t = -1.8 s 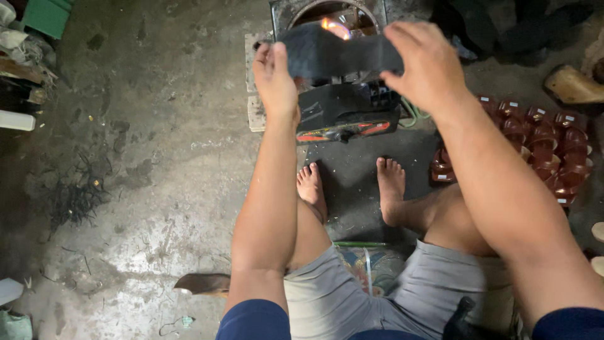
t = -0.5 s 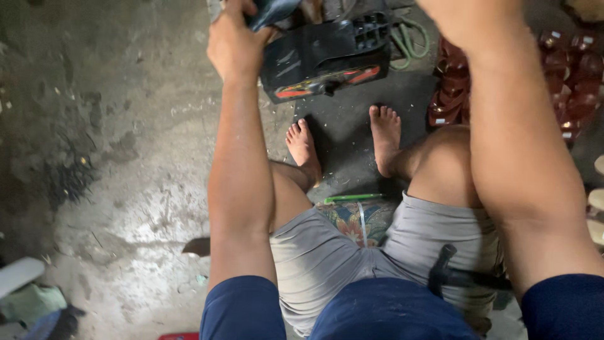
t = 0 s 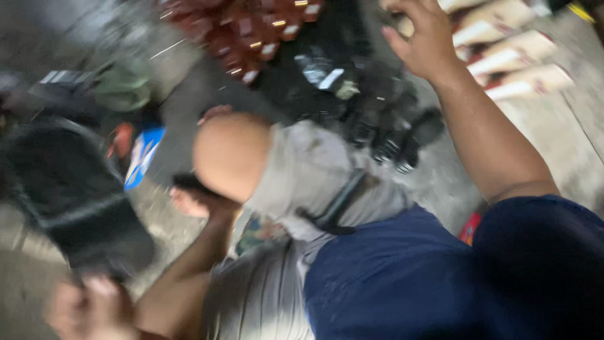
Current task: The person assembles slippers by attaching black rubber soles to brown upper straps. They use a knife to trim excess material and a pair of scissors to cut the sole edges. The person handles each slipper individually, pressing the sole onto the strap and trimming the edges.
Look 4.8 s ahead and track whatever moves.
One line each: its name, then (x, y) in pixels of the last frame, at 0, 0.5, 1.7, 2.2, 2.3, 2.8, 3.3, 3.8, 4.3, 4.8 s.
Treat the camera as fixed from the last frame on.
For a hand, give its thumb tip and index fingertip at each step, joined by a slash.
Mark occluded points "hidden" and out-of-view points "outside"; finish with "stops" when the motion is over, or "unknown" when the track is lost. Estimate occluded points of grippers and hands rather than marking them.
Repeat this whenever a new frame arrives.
black rubber sole: (80, 198) (263, 168) (315, 137) (315, 137) (315, 137) (315, 137) (315, 137) (346, 87) (364, 145) (357, 207)
brown strapped slipper upper: (527, 83) (510, 87) hidden hidden hidden outside (214, 279) (237, 281) (218, 324) outside
left hand: (107, 266)/(103, 262) (242, 203)/(222, 192) (148, 197)/(108, 178) (143, 191)/(109, 172) (141, 194)/(103, 174) (51, 300)/outside (174, 250)/(154, 239) (236, 240)/(223, 222) (224, 280)/(208, 238) (230, 298)/(216, 253)
right hand: (392, 30)/(400, 12) (539, 85)/(551, 74) unknown

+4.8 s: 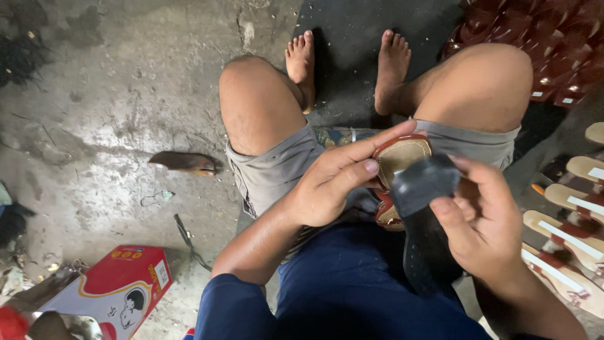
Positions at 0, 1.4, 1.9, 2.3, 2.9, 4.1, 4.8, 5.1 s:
black rubber sole: (427, 225) (403, 230) (382, 185) (464, 178) (450, 203) (440, 196) (411, 180) (402, 189)
brown strapped slipper upper: (394, 170) (385, 161) (399, 139) (451, 143) (431, 168) (432, 170) (422, 153) (417, 163)
left hand: (372, 164)/(403, 125) (407, 194)/(403, 148) (306, 133)/(314, 94) (377, 225)/(361, 175) (412, 214)/(411, 182) (426, 198)/(432, 164) (393, 178)/(394, 158) (394, 172)/(397, 145)
right hand: (437, 201)/(448, 164) (411, 206)/(428, 166) (431, 251)/(434, 222) (529, 164)/(540, 145) (466, 194)/(489, 179) (451, 198)/(468, 177) (462, 164)/(475, 150) (456, 181)/(482, 152)

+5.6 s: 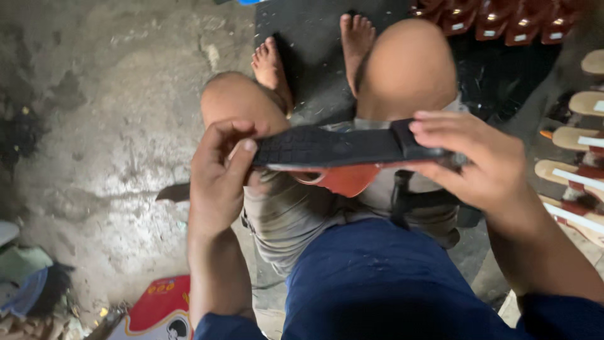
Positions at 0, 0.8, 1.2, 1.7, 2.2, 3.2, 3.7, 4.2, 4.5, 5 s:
black rubber sole: (349, 146) (389, 109) (388, 123) (389, 131) (386, 121) (451, 103) (321, 151) (349, 179) (350, 188) (344, 175)
brown strapped slipper upper: (347, 176) (384, 125) (288, 147) (390, 143) (375, 135) (409, 197) (322, 183) (352, 206) (354, 213) (349, 198)
black-handled hammer tool: (425, 199) (425, 199) (425, 199) (425, 199) (425, 199) (430, 172) (432, 165) (468, 210) (457, 221) (439, 208)
left hand: (249, 138)/(246, 121) (386, 122)/(379, 110) (411, 142)/(395, 138) (397, 149)/(390, 137) (396, 144)/(379, 99) (418, 214)/(391, 164) (272, 146)/(267, 101) (356, 199)/(340, 161) (370, 212)/(348, 168) (362, 202)/(340, 157)
right hand: (407, 167)/(419, 133) (425, 114)/(438, 103) (415, 136)/(426, 109) (424, 153)/(422, 123) (431, 129)/(425, 105) (438, 204)/(428, 161) (436, 197)/(415, 181) (413, 210)/(413, 187) (383, 210)/(385, 191) (377, 194)/(381, 181)

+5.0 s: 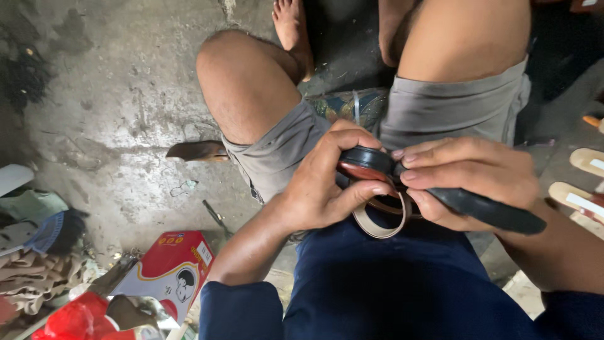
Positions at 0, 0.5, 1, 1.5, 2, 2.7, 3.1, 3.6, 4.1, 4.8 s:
black rubber sole: (370, 161) (363, 171) (370, 164) (424, 101) (438, 108) (408, 145) (407, 149) (410, 149) (419, 156) (415, 144)
brown strapped slipper upper: (373, 187) (360, 188) (371, 188) (422, 124) (434, 137) (387, 139) (386, 152) (392, 155) (397, 154) (395, 147)
black-handled hammer tool: (472, 205) (472, 212) (477, 211) (559, 100) (578, 110) (462, 214) (472, 211) (478, 210) (487, 204) (488, 195)
left hand: (386, 192)/(368, 140) (393, 187)/(370, 150) (394, 200)/(373, 145) (336, 152)/(344, 127) (364, 158)/(368, 132) (403, 191)/(366, 80) (396, 208)/(371, 95) (396, 211)/(373, 104) (399, 198)/(384, 109) (404, 185)/(390, 74)
right hand: (406, 185)/(412, 172) (398, 196)/(398, 180) (402, 187)/(407, 176) (515, 107)/(531, 87) (528, 106)/(542, 89) (420, 212)/(423, 176) (432, 216)/(432, 201) (433, 220)/(432, 207) (442, 207)/(442, 193) (437, 197)/(437, 181)

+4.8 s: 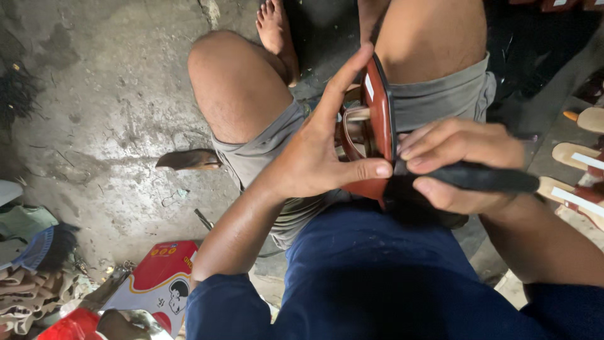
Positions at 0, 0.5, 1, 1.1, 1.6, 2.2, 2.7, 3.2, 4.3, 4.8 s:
black rubber sole: (393, 127) (394, 145) (398, 157) (399, 159) (413, 175) (387, 190) (378, 194) (335, 137) (361, 144) (381, 154)
brown strapped slipper upper: (373, 132) (368, 151) (374, 165) (374, 168) (384, 178) (371, 184) (342, 173) (328, 156) (347, 151) (360, 151)
black-handled hammer tool: (469, 177) (488, 196) (505, 217) (512, 210) (538, 205) (472, 205) (449, 210) (454, 202) (444, 188) (447, 211)
left hand: (386, 172)/(359, 55) (388, 187)/(364, 96) (392, 198)/(367, 122) (396, 202)/(372, 126) (409, 216)/(389, 148) (380, 215)/(394, 161) (378, 215)/(390, 180) (385, 221)/(399, 189) (380, 219)/(389, 157) (372, 173)/(307, 95)
right hand: (419, 182)/(418, 165) (424, 198)/(424, 183) (426, 204)/(432, 198) (436, 207)/(438, 195) (455, 224)/(449, 205) (419, 219)/(417, 206) (402, 217)/(405, 208) (413, 217)/(410, 206) (406, 217)/(398, 208) (399, 194)/(413, 168)

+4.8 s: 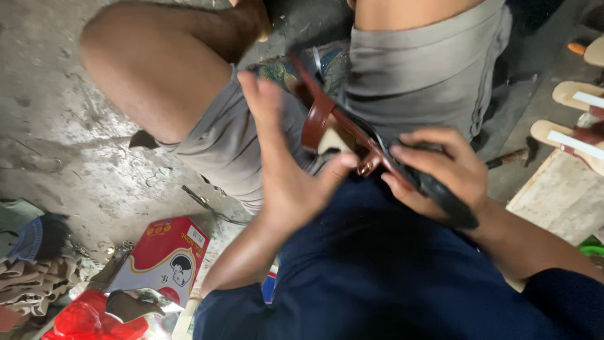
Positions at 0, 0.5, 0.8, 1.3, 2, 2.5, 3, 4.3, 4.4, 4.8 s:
black rubber sole: (363, 132) (352, 126) (355, 126) (358, 133) (345, 132) (328, 148) (351, 143) (375, 102) (370, 96) (380, 104)
brown strapped slipper upper: (340, 130) (336, 127) (338, 131) (339, 139) (333, 146) (321, 168) (340, 162) (341, 132) (334, 136) (334, 142)
black-handled hammer tool: (439, 192) (445, 176) (438, 176) (443, 174) (432, 144) (430, 164) (453, 145) hidden hidden hidden
left hand: (352, 159)/(258, 79) (360, 187)/(343, 105) (364, 193)/(344, 112) (358, 190)/(350, 125) (352, 198)/(328, 112) (340, 179)/(285, 94) (351, 171)/(309, 89) (293, 110)/(162, 13) (278, 116)/(135, 32) (253, 112)/(142, 29)
right hand: (386, 174)/(399, 146) (399, 190)/(396, 175) (393, 193)/(389, 182) (393, 195)/(388, 182) (382, 170)/(375, 157) (380, 189)/(373, 177) (388, 180)/(377, 169) (414, 153)/(415, 124) (414, 149)/(409, 129) (415, 165)/(390, 136)

